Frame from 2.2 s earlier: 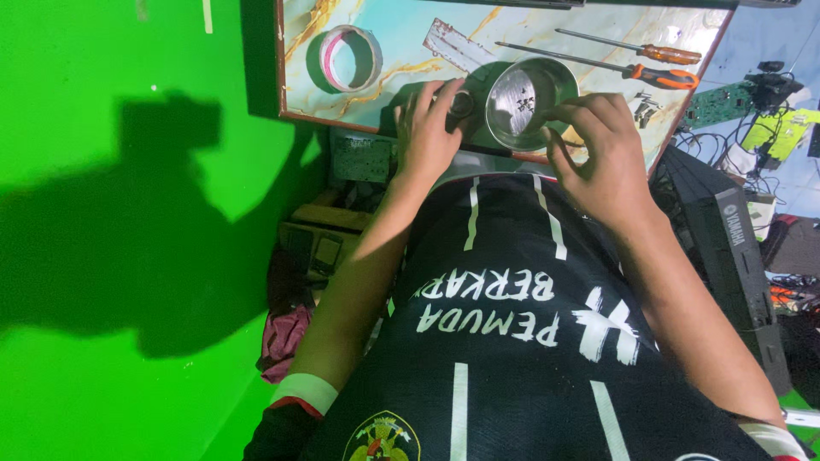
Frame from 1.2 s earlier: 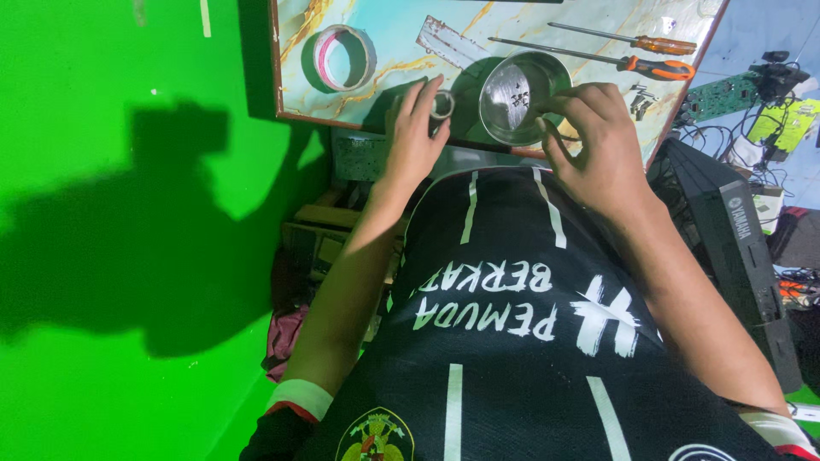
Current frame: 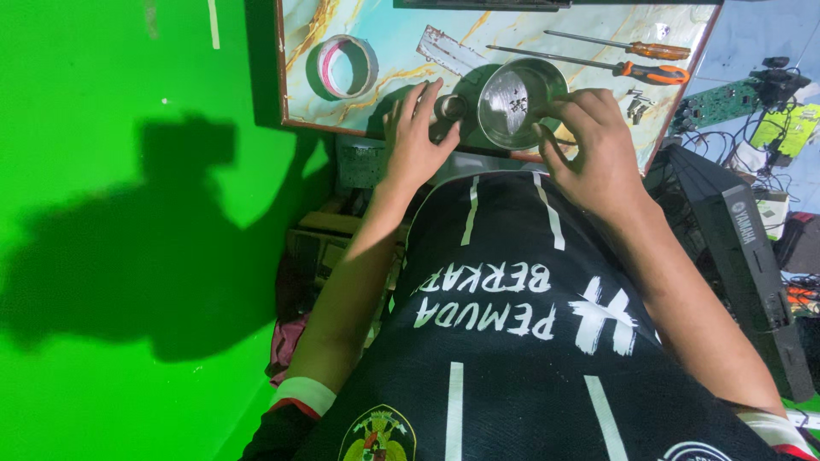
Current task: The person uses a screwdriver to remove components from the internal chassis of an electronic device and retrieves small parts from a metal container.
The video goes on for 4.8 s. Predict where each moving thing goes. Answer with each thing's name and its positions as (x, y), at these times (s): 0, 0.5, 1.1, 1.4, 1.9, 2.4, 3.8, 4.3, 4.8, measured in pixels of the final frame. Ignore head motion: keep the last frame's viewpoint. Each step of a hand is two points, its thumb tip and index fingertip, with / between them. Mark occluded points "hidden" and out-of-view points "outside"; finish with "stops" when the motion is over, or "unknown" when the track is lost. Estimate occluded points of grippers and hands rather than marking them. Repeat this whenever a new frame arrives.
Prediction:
left hand: (454, 130)/(438, 83) (461, 56)/(414, 33) (457, 57)/(409, 32) (455, 53)/(410, 28) (451, 60)/(409, 19) (464, 69)/(461, 58) (390, 113)/(387, 106) (330, 136)/(321, 122) (322, 71)/(301, 51)
right hand: (544, 136)/(547, 109) (537, 133)/(540, 110) (538, 131)/(541, 108) (541, 127)/(543, 105) (548, 128)/(549, 110) (543, 145)/(546, 140) (526, 85)/(537, 85) (450, 64)/(450, 54) (390, 65)/(378, 28)

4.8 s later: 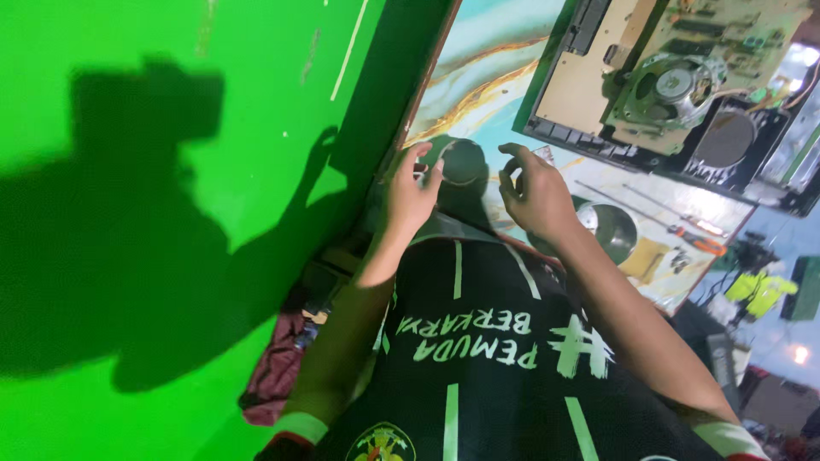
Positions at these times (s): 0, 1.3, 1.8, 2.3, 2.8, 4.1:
left hand: (440, 164)/(429, 144) (465, 192)/(476, 160) (451, 165)/(444, 169) (469, 172)/(472, 161) (495, 173)/(492, 175) (752, 292)/(745, 285)
right hand: (504, 182)/(503, 152) (486, 210)/(502, 188) (504, 198)/(508, 203) (520, 199)/(524, 192) (574, 217)/(574, 218) outside

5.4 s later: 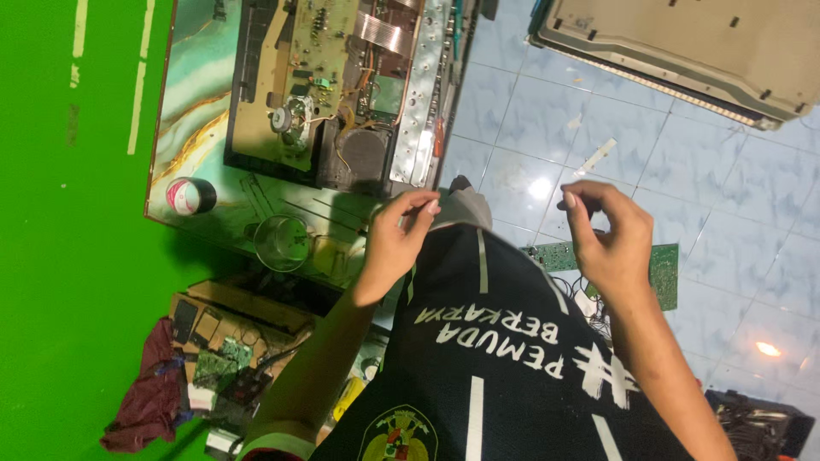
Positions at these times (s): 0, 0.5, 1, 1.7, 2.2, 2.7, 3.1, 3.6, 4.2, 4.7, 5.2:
left hand: (432, 207)/(435, 196) (405, 122)/(403, 125) (393, 95)/(382, 87) (409, 101)/(382, 81) (415, 103)/(396, 85) (421, 109)/(400, 87) (410, 112)/(389, 71) (387, 80)/(386, 39) (388, 87)/(380, 52) (389, 95)/(377, 66) (399, 94)/(371, 61)
right hand: (570, 196)/(570, 191) (488, 64)/(491, 61) outside (454, 35)/(437, 33) (442, 80)/(415, 65) (437, 90)/(412, 59) (430, 84)/(423, 51) (447, 53)/(431, 39) (425, 39)/(413, 27) (419, 46)/(404, 35) (418, 38)/(402, 26)

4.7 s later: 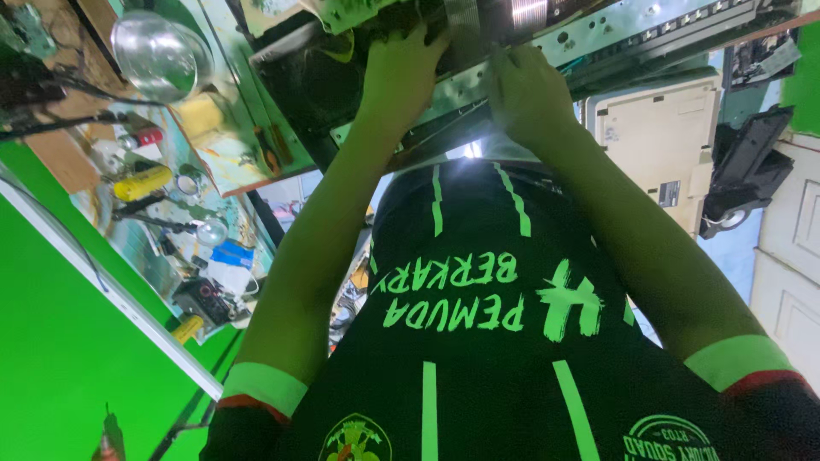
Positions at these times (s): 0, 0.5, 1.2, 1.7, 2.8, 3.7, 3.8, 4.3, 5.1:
left hand: (426, 61)/(447, 23) (432, 75)/(445, 17) (414, 87)/(464, 51) (418, 83)/(464, 53) (425, 77)/(468, 28) (420, 91)/(451, 30) (423, 99)/(439, 39) (453, 93)/(463, 32) (430, 81)/(420, 73)
right hand: (488, 77)/(492, 46) (495, 71)/(498, 40) (507, 89)/(513, 71) (507, 94)/(515, 83) (505, 99)/(514, 72) (476, 87)/(493, 23) (471, 83)/(487, 29) (512, 77)/(513, 55) (480, 80)/(480, 49)

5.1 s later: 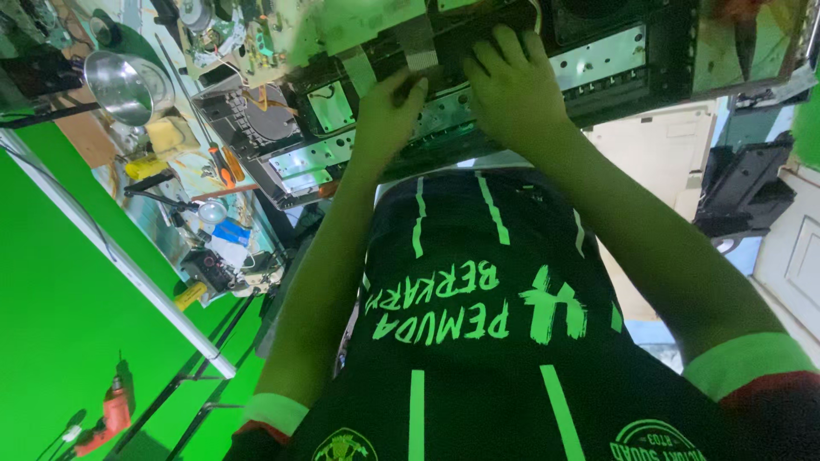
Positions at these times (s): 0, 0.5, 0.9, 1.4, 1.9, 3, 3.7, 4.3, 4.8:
thin red and white cable: (534, 15) (534, 15) (534, 15) (534, 15) (534, 15) (534, 15) (534, 15) (534, 15) outside
left hand: (422, 84)/(416, 73) (429, 89)/(428, 89) (433, 76)/(422, 71) (454, 60)/(422, 60) (446, 71)/(427, 65) (448, 83)/(437, 58) (516, 75)/(499, 54) (516, 46)/(496, 39) (507, 39)/(489, 32)
right hand: (471, 87)/(472, 56) (488, 82)/(488, 52) (494, 92)/(484, 43) (499, 101)/(466, 34) (493, 93)/(463, 26) (547, 67)/(534, 37) (605, 31)/(592, 15) (604, 21)/outside (597, 12)/outside

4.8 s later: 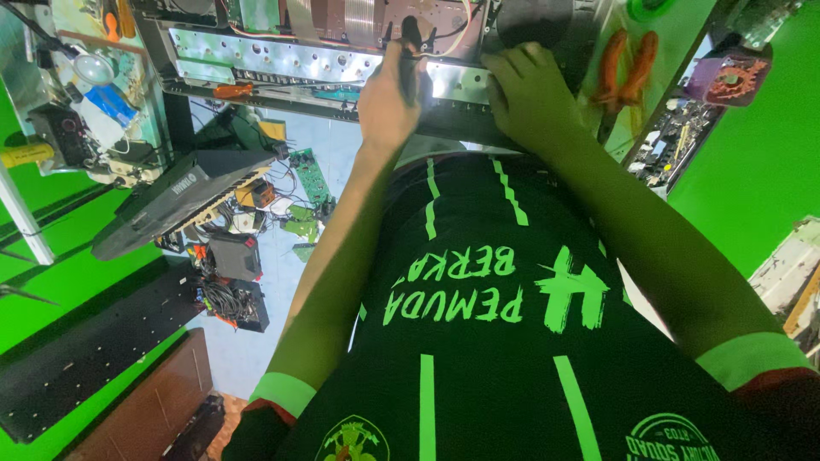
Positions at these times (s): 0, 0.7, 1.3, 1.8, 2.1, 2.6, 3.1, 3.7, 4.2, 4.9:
thin red and white cable: (454, 45) (452, 45) (454, 26) (452, 41) (456, 35) (465, 24) stops
left hand: (421, 63)/(410, 49) (420, 40)/(415, 29) (418, 29)/(417, 45) (424, 64)/(420, 36) (432, 74)/(425, 40) (432, 76)/(419, 35) (431, 80)/(413, 30) (429, 87)/(420, 54) (385, 59)/(372, 29) (395, 70)/(399, 32)
right hand: (491, 82)/(487, 56) (497, 77)/(491, 50) (497, 72)/(493, 27) (491, 82)/(463, 33) (480, 57)/(475, 22) (481, 81)/(499, 71) (460, 87)/(458, 54) (434, 83)/(441, 30) (424, 76)/(418, 8) (448, 85)/(454, 19)

